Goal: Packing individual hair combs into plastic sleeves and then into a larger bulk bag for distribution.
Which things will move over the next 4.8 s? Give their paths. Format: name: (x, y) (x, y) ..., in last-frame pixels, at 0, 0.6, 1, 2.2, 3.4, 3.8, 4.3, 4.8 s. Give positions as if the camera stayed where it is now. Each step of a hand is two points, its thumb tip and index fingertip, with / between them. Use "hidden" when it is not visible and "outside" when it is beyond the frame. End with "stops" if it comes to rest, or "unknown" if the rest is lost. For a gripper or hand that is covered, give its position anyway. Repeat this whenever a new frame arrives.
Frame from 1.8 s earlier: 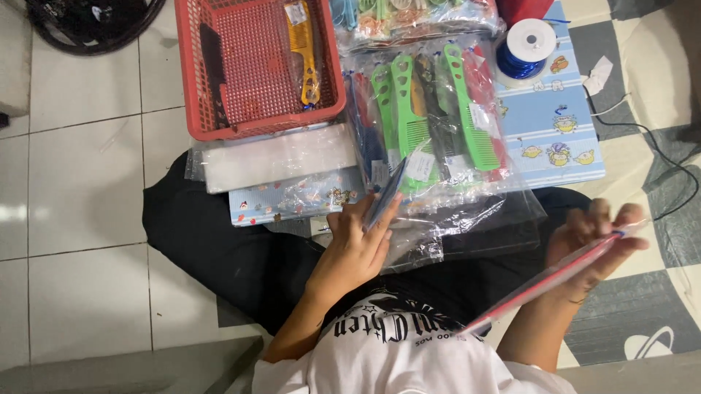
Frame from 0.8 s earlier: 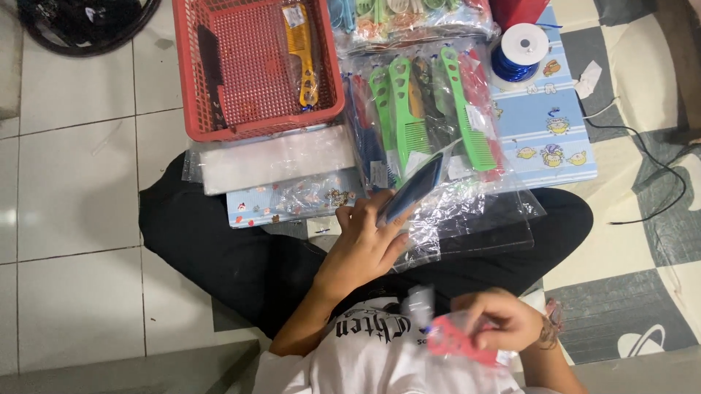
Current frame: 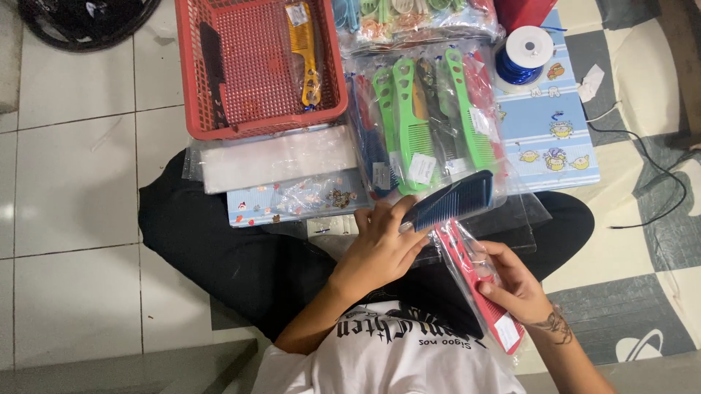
red comb in plastic sleeve: (479, 287) (448, 252) (445, 187) (417, 127) stops
blue comb in plastic sleeve: (441, 205) (449, 203) (449, 209) (455, 236) (485, 295) (536, 290) (499, 249) (422, 206)
left hand: (430, 238)/(432, 219) (429, 237)/(432, 225) (431, 243)/(429, 230) (439, 302)/(454, 262) (407, 300)/(424, 275) (403, 239)/(414, 204) (419, 246)/(435, 210) (415, 245)/(432, 210)
right hand: (478, 287)/(473, 250) (512, 350)/(460, 234) (479, 266)/(498, 216) (438, 280)/(439, 260) (562, 297)/(559, 270) (616, 301)/(638, 265) (544, 293)/(566, 290) (454, 293)/(434, 270)

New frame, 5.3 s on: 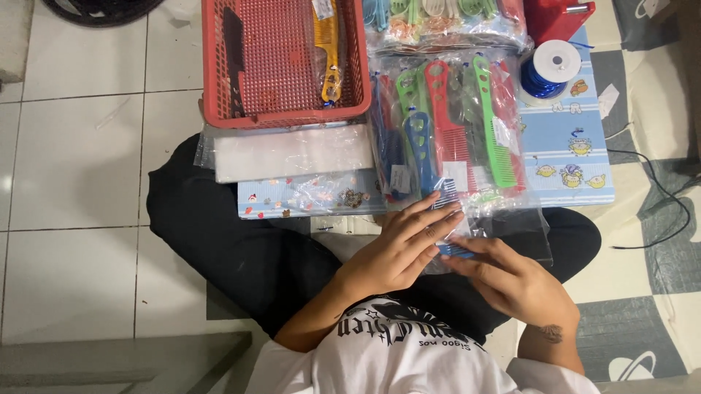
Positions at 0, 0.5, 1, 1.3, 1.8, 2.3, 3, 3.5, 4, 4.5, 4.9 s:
blue comb in plastic sleeve: (432, 181) (422, 146) (417, 127) stops
yellow comb in plastic sleeve: (328, 47) (328, 47) (328, 47) (328, 47) (310, 54) (308, 43) (440, 295) (514, 309) (532, 280) (496, 220) (461, 187)
left hand: (436, 248)/(463, 217) (445, 250)/(468, 223) (422, 247)/(440, 213) (305, 73)/(330, 53) (309, 77)/(326, 61) (304, 50)/(318, 40) (417, 268)/(426, 243) (467, 222)/(486, 195) (473, 235)/(494, 202) (479, 236)/(503, 204) (475, 237)/(501, 206)
right hand: (469, 266)/(456, 259) (460, 211)/(459, 205) (469, 211)/(467, 207) (533, 284)/(551, 290) (532, 277)/(550, 280) (535, 281)/(554, 283) (504, 314)/(498, 286) (577, 321)/(574, 303) (590, 298)/(593, 286) (542, 293)/(540, 268) (471, 279)/(483, 253)

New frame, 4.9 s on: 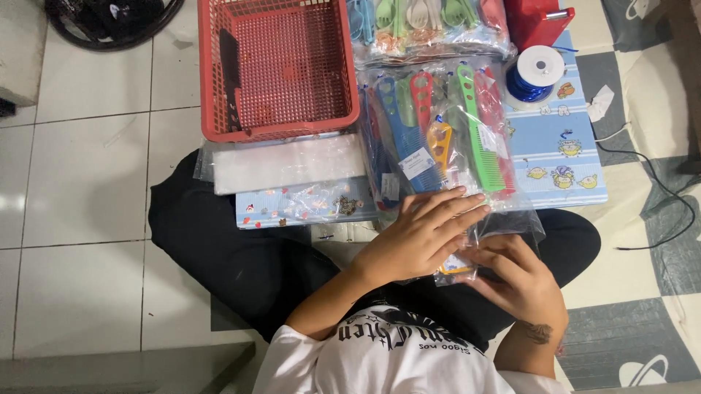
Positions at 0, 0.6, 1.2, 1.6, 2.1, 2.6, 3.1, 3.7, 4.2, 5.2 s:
yellow comb in plastic sleeve: (449, 192) (447, 146) (447, 123) stops
black comb: (231, 78) (231, 78) (231, 78) (231, 78) (231, 78) (231, 78) (231, 78) (230, 69) (232, 71) (205, 64)
small clear plastic sleeve: hidden hidden hidden hidden hidden hidden hidden hidden (289, 154) (313, 86)
large clear plastic bulk bag: (448, 158) (446, 156) (442, 153) (444, 157) (449, 163) (450, 163) (429, 160) stops
left hand: (462, 239)/(485, 208) (466, 243)/(483, 210) (465, 239)/(487, 210) (411, 230)/(443, 221) (384, 268)/(391, 260) (376, 272)/(384, 267) (214, 97)/(213, 73) (227, 92)/(214, 34) (225, 90)/(218, 47) (194, 87)/(202, 76)
right hand: (462, 281)/(471, 255) (492, 223)/(509, 221) (482, 188)/(486, 190) (509, 217)/(515, 204) (552, 223)/(562, 218) (564, 241)/(572, 232) (585, 219)/(597, 213) (434, 176)/(420, 160) (336, 162)/(315, 144) (307, 63)/(308, 61)

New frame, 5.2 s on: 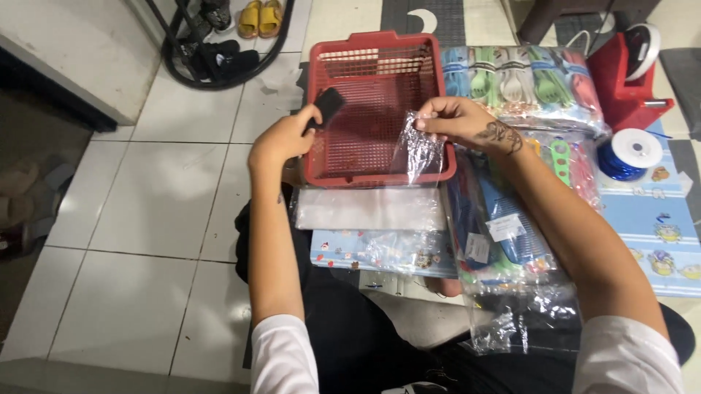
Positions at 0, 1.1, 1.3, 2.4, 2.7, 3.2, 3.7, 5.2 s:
black comb: (320, 113) (424, 103) (435, 99) (444, 66) (436, 94) (443, 76) (458, 75) (446, 92)
small clear plastic sleeve: (417, 148) (421, 143) (421, 139) (391, 138) (388, 140) (385, 147) (388, 148) (383, 154)
left hand: (309, 132)/(316, 123) (408, 140)/(410, 140) (405, 132)/(405, 133) (394, 125)/(392, 123) (394, 127)/(389, 121) (399, 139)/(396, 109) (400, 141)/(398, 109) (399, 137)/(398, 124)
right hand: (418, 127)/(417, 126) (436, 91)/(436, 118) (452, 81)/(437, 96) (454, 94)/(464, 51) (447, 116)/(433, 86) (447, 97)/(458, 76) (450, 95)/(466, 77) (436, 115)/(437, 97)

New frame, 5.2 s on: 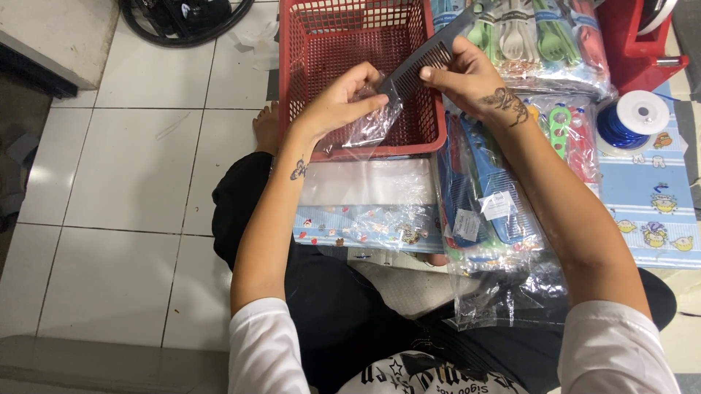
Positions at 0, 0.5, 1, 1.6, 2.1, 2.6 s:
black comb: (438, 49) (447, 37) (426, 53) (400, 69) (299, 51) (251, 76)
small clear plastic sleeve: (367, 125) (374, 124) (369, 122) (368, 123) (301, 101) (266, 105)
left hand: (384, 104)/(384, 90) (384, 109)/(383, 97) (384, 109)/(380, 96) (383, 108)/(382, 93) (292, 60)/(291, 13) (234, 50)/(235, 31)
right hand: (427, 77)/(428, 55) (435, 57)/(438, 50) (417, 84)/(420, 81) (408, 96)/(413, 97) (628, 189)/(630, 164) (597, 265)/(560, 287)

